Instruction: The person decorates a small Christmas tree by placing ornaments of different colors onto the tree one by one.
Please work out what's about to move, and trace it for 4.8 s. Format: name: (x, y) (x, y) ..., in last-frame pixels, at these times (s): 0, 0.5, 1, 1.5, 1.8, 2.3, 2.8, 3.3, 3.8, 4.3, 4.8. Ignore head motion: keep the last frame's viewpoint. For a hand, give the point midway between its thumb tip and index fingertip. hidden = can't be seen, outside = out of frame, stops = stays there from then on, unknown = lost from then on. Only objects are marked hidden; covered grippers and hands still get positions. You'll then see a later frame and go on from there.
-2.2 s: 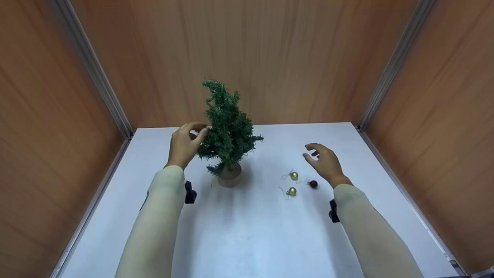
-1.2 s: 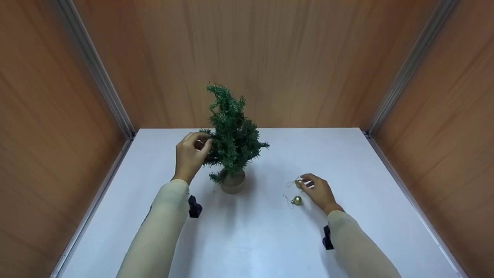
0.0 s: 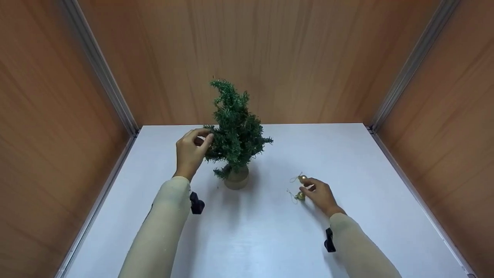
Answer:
small gold ball ornament: (300, 196) (300, 196) (301, 196) (301, 195) (301, 195) (303, 195) (304, 193) (305, 190) (306, 184) (304, 180) (306, 179)

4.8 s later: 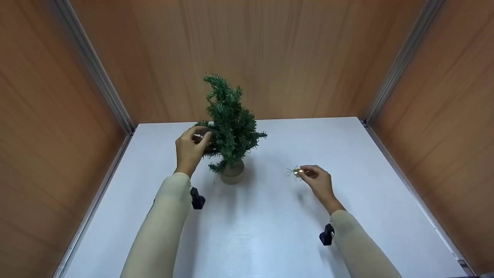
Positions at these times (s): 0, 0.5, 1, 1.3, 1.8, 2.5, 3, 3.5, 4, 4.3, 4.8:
small gold ball ornament: (300, 171) (301, 168) (302, 165) (303, 161) (304, 159) (304, 154) (303, 150) (303, 147) (301, 146) (299, 146) (293, 148)
right hand: (296, 171) (296, 167) (298, 163) (300, 159) (300, 158) (301, 152) (300, 148) (299, 145) (297, 144) (296, 144) (290, 146)

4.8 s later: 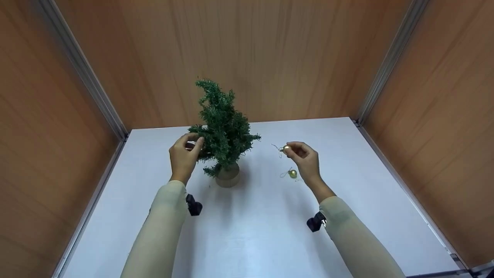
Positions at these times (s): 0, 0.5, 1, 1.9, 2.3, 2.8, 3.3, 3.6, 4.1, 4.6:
small gold ball ornament: (286, 149) (282, 148) (277, 148) (267, 148) (263, 148) (260, 149) (258, 150) (256, 150) stops
left hand: (197, 136) (197, 136) (198, 135) (197, 135) (196, 135) (194, 135) (195, 135) (205, 140) (236, 160) (243, 159)
right hand: (283, 147) (279, 146) (274, 147) (263, 146) (260, 147) (257, 148) (254, 149) stops

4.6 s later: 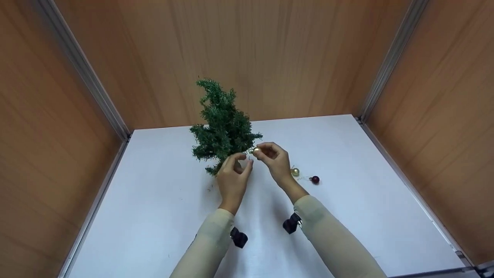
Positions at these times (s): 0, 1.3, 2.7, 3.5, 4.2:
small gold ball ornament: (256, 151) (253, 164) (251, 173) (251, 174) (246, 175)
left hand: (245, 158) (244, 155) (245, 159) (243, 162) (234, 163)
right hand: (253, 150) (250, 164) (246, 162) (244, 163) (238, 162)

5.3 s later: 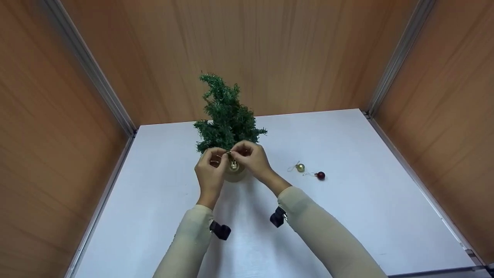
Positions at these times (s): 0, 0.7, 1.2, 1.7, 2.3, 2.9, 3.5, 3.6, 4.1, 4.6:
left hand: (221, 153) (216, 148) (216, 147) (216, 151) (217, 153) (208, 159) (210, 162) stops
right hand: (228, 153) (224, 150) (224, 148) (226, 150) (231, 155) (239, 154) (249, 151) (254, 150) (270, 149) (288, 149)

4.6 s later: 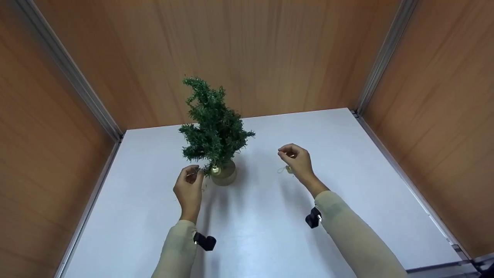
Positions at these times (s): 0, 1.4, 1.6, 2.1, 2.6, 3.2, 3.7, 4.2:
right hand: (276, 152) (307, 161) (308, 163) (308, 170) stops

